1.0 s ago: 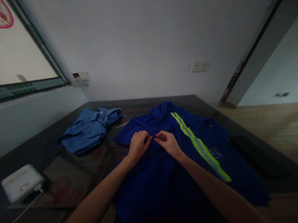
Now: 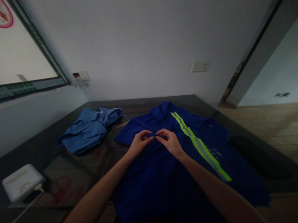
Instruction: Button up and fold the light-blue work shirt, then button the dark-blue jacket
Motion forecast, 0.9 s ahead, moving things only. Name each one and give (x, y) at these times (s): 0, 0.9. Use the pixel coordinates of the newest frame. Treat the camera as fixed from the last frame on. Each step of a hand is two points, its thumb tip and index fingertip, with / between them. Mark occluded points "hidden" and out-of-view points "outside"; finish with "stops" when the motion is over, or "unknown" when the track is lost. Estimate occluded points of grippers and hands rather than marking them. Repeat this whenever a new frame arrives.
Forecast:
left hand: (154, 137)/(153, 135) (144, 137)/(141, 131)

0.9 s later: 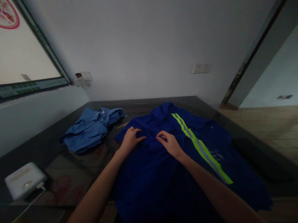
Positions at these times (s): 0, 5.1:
dark-blue work jacket with reflective stripe: (176, 164) (147, 145)
left hand: (145, 137)/(141, 131) (138, 125)/(135, 117)
right hand: (156, 137)/(156, 138) (170, 126)/(168, 123)

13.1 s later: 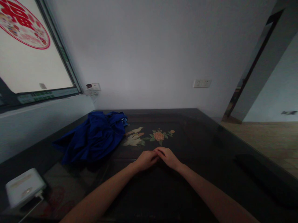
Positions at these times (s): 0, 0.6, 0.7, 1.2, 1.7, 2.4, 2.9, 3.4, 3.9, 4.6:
left hand: (158, 159)/(159, 160) (158, 159)/(159, 160) (158, 159)/(159, 160) (158, 159)/(159, 159) (157, 159)/(159, 160) (157, 159)/(159, 159) (158, 158)/(159, 159) (158, 159)/(159, 159) (140, 150)/(142, 151) (99, 127)/(88, 120)
right hand: (156, 151)/(153, 154) (156, 151)/(153, 153) (156, 151)/(153, 154) (156, 151)/(153, 154) (156, 151)/(153, 154) (155, 151)/(153, 153) (155, 151)/(153, 153) (155, 151)/(153, 154) (142, 146)/(141, 148) unknown

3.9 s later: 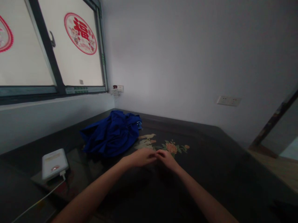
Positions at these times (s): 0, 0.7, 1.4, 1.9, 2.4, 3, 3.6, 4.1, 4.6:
dark-blue work jacket with reflective stripe: (113, 134) (114, 135) (132, 127) (179, 157) (169, 181) (166, 184) (175, 168) (174, 170) (171, 171)
left hand: (154, 158)/(155, 160) (118, 125)/(110, 117) (127, 108)/(129, 105) (160, 112)/(159, 107) (138, 128)/(137, 127) (148, 150)/(149, 138) (128, 129)/(125, 124) (134, 132)/(128, 123) (145, 145)/(148, 144)

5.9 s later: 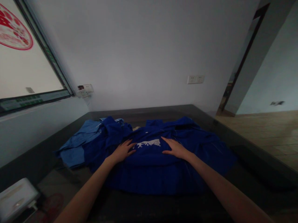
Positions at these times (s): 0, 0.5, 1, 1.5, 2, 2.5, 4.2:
dark-blue work jacket with reflective stripe: (156, 158) (156, 171) (157, 176) (157, 176) (149, 172) (150, 172) (157, 169)
left hand: (135, 150)/(136, 144) (132, 169)/(135, 157) (135, 147)/(137, 138) (129, 141)/(134, 139) (112, 127)/(117, 121) (144, 144)/(157, 140) (145, 121)/(147, 120)
right hand: (162, 153)/(161, 138) (166, 171)/(163, 154) (178, 131)/(175, 130) (181, 147)/(181, 144) (166, 134)/(159, 129) (159, 137)/(156, 137) (203, 121)/(202, 121)

